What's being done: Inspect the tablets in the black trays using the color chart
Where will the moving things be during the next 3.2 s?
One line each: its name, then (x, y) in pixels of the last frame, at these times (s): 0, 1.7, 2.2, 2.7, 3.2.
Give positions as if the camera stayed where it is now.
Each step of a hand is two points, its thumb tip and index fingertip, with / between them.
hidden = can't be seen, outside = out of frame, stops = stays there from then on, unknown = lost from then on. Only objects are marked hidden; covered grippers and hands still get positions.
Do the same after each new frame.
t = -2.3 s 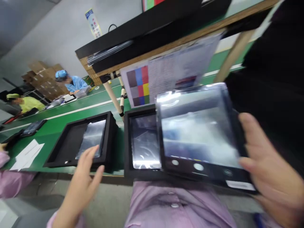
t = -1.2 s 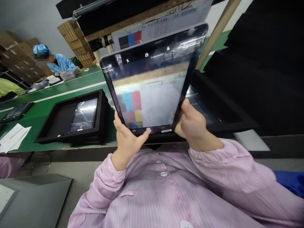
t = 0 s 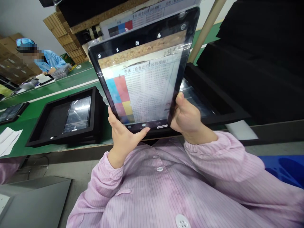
black tablet: (144, 81) (154, 104) (163, 95) (176, 90) (206, 52)
left hand: (149, 127)/(109, 106) (113, 110)/(115, 100) (126, 110)/(124, 98) (132, 96)/(126, 88) (150, 59)/(128, 73)
right hand: (178, 91)/(160, 94) (204, 81)/(215, 32) (164, 103)/(249, 7) (226, 86)/(241, 32) (274, 12)/outside

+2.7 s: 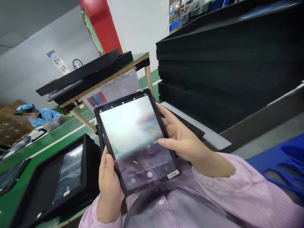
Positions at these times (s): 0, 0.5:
black tablet: (136, 141) (145, 112)
left hand: (109, 152)/(106, 141) (115, 123)/(107, 127)
right hand: (156, 138)/(154, 104) (161, 97)/(161, 80)

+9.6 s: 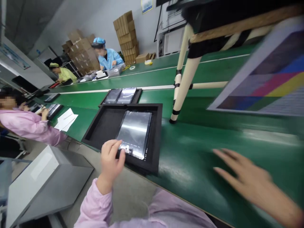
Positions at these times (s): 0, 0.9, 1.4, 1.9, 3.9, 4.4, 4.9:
stack of black foam trays: (124, 134) (114, 133) (92, 123) stops
black foam tray: (122, 97) (122, 97) (122, 97) (134, 95) (246, 180) (241, 175) (241, 175)
black tablet in clear film: (113, 96) (113, 96) (113, 96) (124, 91) (197, 158) (194, 154) (194, 154)
black tablet in clear film: (127, 96) (127, 96) (127, 96) (138, 91) (271, 179) (265, 175) (265, 175)
left hand: (123, 153)/(125, 147) (135, 174)/(135, 166) (116, 145)/(117, 140) (117, 138)/(116, 137) (171, 195)/(164, 162) (194, 203)/(193, 189) (237, 224)/(245, 215)
right hand: (204, 166)/(199, 151) (139, 133)/(145, 126) (133, 113)/(136, 111) (145, 103)/(146, 106) unknown

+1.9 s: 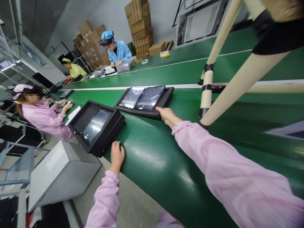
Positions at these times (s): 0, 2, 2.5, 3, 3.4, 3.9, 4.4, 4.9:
black foam tray: (144, 102) outside outside outside outside outside outside outside
black tablet in clear film: (132, 98) (234, 199) (229, 190) (229, 190) (229, 190) (229, 190) (229, 190) (230, 196)
black tablet in clear film: (150, 98) outside outside outside outside outside outside outside
left hand: (123, 145)/(123, 143) outside/(181, 190) outside outside outside outside outside (187, 191)/(170, 167)

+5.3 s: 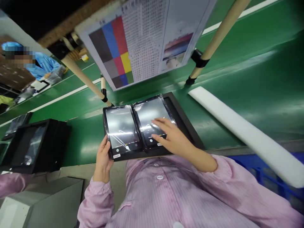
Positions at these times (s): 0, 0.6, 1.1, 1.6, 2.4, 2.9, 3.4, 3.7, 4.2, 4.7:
black tablet in clear film: (123, 130) (140, 111) (146, 113) (134, 124) (120, 131) (121, 130) (114, 143) stops
black tablet in clear film: (154, 120) (154, 120) (154, 120) (154, 120) (154, 120) (154, 120) (158, 123) (157, 109) (149, 99) (148, 100)
left hand: (110, 141)/(108, 134) (139, 148)/(108, 125) (153, 141)/(110, 123) (110, 134)/(110, 123) (103, 140)/(105, 133) (107, 133)/(108, 130) (126, 140)/(122, 129) (154, 143)/(126, 118) (155, 135)/(115, 122) (157, 137)/(114, 124)
right hand: (153, 133)/(151, 122) (180, 115)/(159, 110) (181, 115)/(162, 113) (175, 121)/(161, 103) (158, 112)/(161, 87) unknown

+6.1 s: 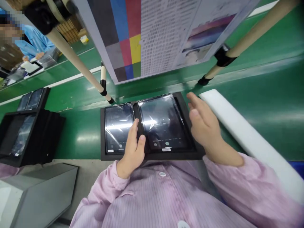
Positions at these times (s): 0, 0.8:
left hand: (141, 135)/(137, 120) (120, 138)/(121, 130)
right hand: (187, 110)/(182, 95) (181, 126)/(175, 124)

